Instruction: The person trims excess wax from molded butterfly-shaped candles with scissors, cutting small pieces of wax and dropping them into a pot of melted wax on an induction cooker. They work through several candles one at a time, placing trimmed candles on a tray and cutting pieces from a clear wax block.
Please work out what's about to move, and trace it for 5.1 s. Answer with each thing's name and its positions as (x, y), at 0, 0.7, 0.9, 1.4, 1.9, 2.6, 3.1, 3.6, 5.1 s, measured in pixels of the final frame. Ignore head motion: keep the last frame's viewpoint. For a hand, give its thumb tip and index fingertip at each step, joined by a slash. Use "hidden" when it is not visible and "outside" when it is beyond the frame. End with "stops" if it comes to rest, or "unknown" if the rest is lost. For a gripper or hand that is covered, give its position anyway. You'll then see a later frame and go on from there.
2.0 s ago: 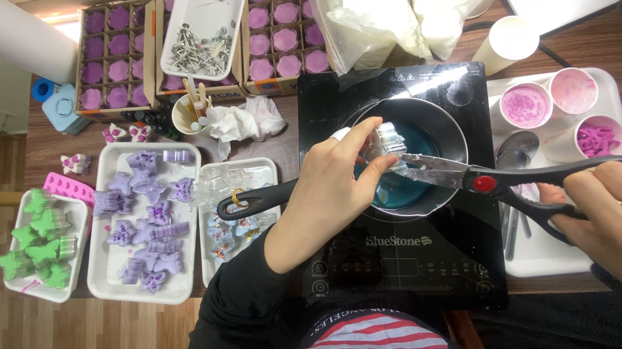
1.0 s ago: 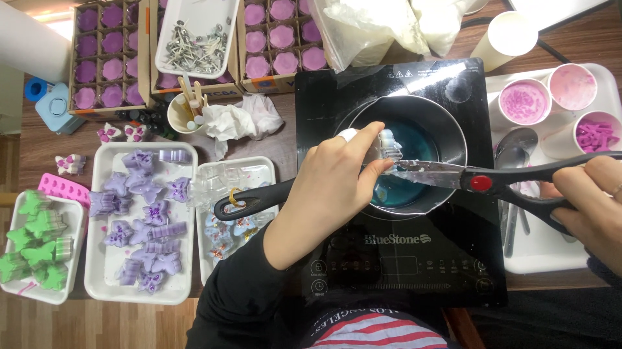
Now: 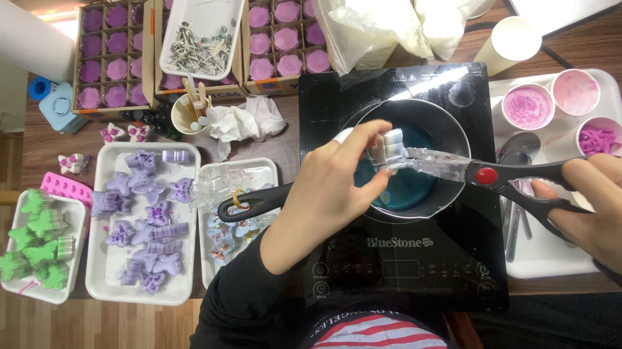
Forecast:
black scissors with red pivot: (492, 176) (494, 180) (488, 178) (487, 174) (491, 178) (490, 167) (448, 173) (393, 170) (339, 124)
clear plastic butterfly mold: (388, 149) (380, 154) (380, 155) (380, 156) (382, 155) (381, 152) (398, 187) (430, 201) (395, 161)
left hand: (389, 172)/(387, 126) (379, 173)/(376, 137) (377, 172)/(379, 135) (375, 171)/(385, 129) (375, 170)/(389, 128) (391, 169)/(383, 128) (405, 216)/(390, 165) (429, 233)/(420, 162) (382, 176)/(402, 132)
right hand: (530, 195)/(559, 194) (527, 208)/(558, 198) (530, 196)/(565, 197) (531, 193)/(564, 198) (526, 200)/(558, 197) (496, 212)/(526, 203) (459, 224)/(462, 227) (429, 228)/(389, 224) (414, 160)/(421, 154)

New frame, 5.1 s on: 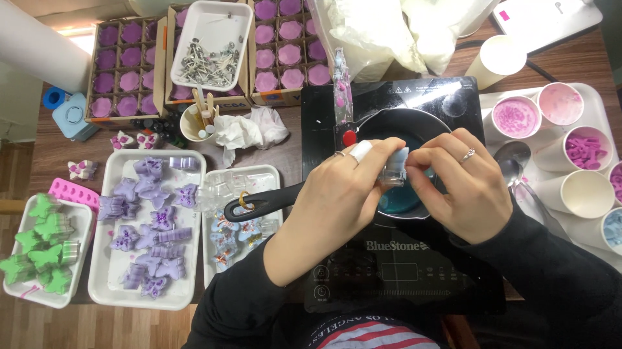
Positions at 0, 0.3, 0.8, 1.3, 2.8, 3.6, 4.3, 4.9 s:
black scissors with red pivot: (347, 131) (347, 131) (347, 131) (347, 131) (508, 116) (456, 107) (449, 112) (358, 187)
clear plastic butterfly mold: (393, 168) (388, 170) (387, 167) (393, 170) (395, 169) (408, 165) (384, 174) (315, 232)
light blue wax piece with orange flecks: (400, 161) (406, 157) (414, 171) (420, 179) (426, 183) stops
left hand: (380, 182)/(399, 141) (377, 182)/(393, 140) (378, 181)/(392, 138) (387, 185)/(399, 140) (386, 187)/(403, 140) (393, 175)/(411, 144) (382, 193)/(381, 162) (317, 266)/(289, 232)
right hand: (410, 169)/(417, 163) (417, 168)/(425, 162) (423, 173)/(433, 170) (432, 182)/(438, 175) (477, 198)/(480, 173) (434, 172)/(442, 154) (417, 176)/(434, 154) (341, 239)/(349, 204)

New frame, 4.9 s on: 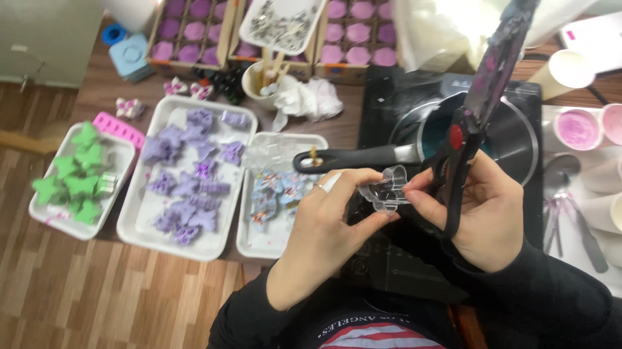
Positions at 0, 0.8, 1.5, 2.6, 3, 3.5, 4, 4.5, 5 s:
black scissors with red pivot: (465, 134) (300, 226) (303, 220) (291, 220) (313, 214) (414, 221) (387, 203) (401, 213) (402, 201)
clear plastic butterfly mold: (385, 189) (280, 236) (280, 236) hidden hidden hidden hidden hidden hidden
blue butterfly candle in clear mold: hidden (252, 218) (252, 218) (256, 220) (280, 221) (358, 230) (356, 203) (376, 202) (435, 186)
left hand: (392, 215)/(377, 175) (276, 259)/(259, 233) (274, 248)/(257, 215) (275, 228)/(248, 199) (291, 239)/(270, 205) (359, 248)/(347, 213) (362, 221)/(348, 186) (382, 220)/(367, 181) (436, 205)/(430, 165)
right hand: (413, 197)/(428, 164) (345, 251)/(347, 229) (343, 250)/(348, 231) (336, 251)/(337, 230) (348, 243)/(355, 223) (439, 253)/(448, 231) (408, 235)/(418, 219) (404, 234)/(412, 217) (435, 240)/(440, 222)

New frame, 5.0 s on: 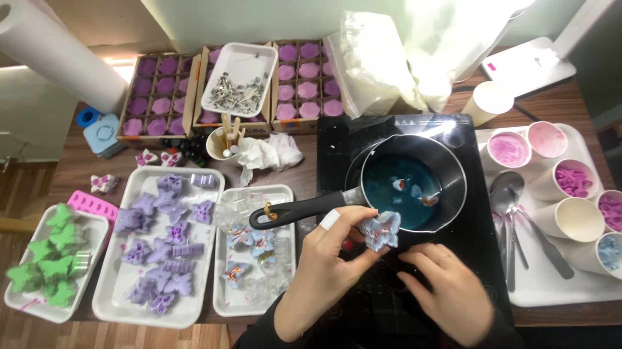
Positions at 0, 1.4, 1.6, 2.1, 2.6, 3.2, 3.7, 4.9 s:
black scissors with red pivot: (354, 247) hidden hidden hidden hidden hidden (396, 270) (460, 220)
blue butterfly candle in clear mold: (381, 230) (413, 199) (413, 201) (402, 198) (386, 202) (386, 211) (348, 232) (392, 162)
left hand: (386, 248)/(374, 211) (416, 217)/(416, 175) (415, 218)/(417, 178) (403, 215)/(404, 176) (394, 217)/(381, 184) (395, 227)/(383, 189) (357, 250)/(330, 208) (388, 175)/(390, 143)
right hand: (402, 277)/(404, 259) (418, 196)/(426, 193) (419, 197)/(427, 194) (434, 205)/(442, 195) (395, 293)/(400, 284) (391, 275)/(390, 254) (450, 308)/(437, 282) (471, 260)/(480, 218)

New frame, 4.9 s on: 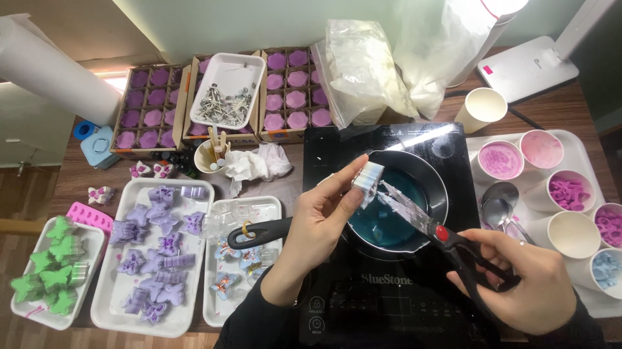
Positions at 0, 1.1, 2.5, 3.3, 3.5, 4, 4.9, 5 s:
blue butterfly candle in clear mold: (367, 180) (383, 182) (377, 187) (377, 190) (378, 189) (384, 187) (387, 182) (383, 181)
left hand: (361, 194)/(366, 160) (377, 197)/(385, 163) (366, 197)/(380, 184) (363, 198)/(374, 184) (365, 199)/(376, 183) (375, 205)/(382, 187) (375, 197)/(382, 181) (372, 195)/(379, 179)
right hand: (455, 277)/(466, 234) (460, 267)/(471, 225) (455, 254)/(459, 222) (458, 254)/(458, 223) (453, 253)/(457, 222) (451, 256)/(464, 227) (465, 260)/(469, 225) (468, 261)/(473, 228)

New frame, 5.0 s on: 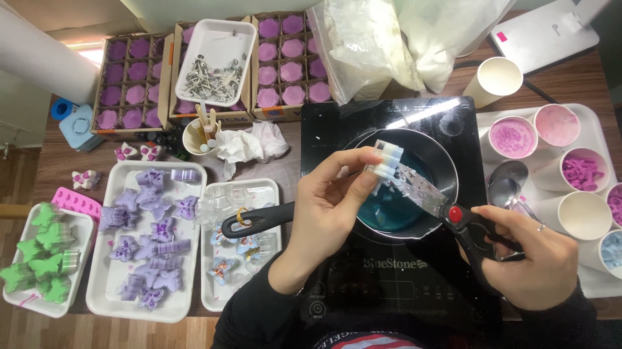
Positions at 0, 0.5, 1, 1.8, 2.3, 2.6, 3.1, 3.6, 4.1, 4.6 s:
black scissors with red pivot: (458, 216) (462, 211) (466, 214) (471, 218) (468, 216) (473, 214) (461, 219) (453, 215) (444, 218) (457, 226)
blue butterfly candle in clear mold: (385, 161) (379, 166) (380, 172) (387, 177) (389, 177) (382, 172) (377, 170) (378, 164) (378, 160) (386, 164)
left hand: (373, 177)/(380, 159) (375, 183)/(378, 165) (377, 190)/(383, 176) (381, 198)/(391, 182) (385, 197)/(393, 181) (383, 195)/(393, 176) (364, 175)/(375, 156) (374, 181)/(381, 160) (375, 181)/(377, 161) (387, 181)/(389, 161)
right hand: (473, 240)/(480, 207) (490, 244)/(486, 204) (492, 242)/(495, 203) (491, 245)/(504, 210) (489, 244)/(501, 208) (498, 250)/(509, 201) (482, 253)/(484, 213) (467, 251)/(474, 210) (440, 251)/(456, 220) (462, 268)/(474, 231)

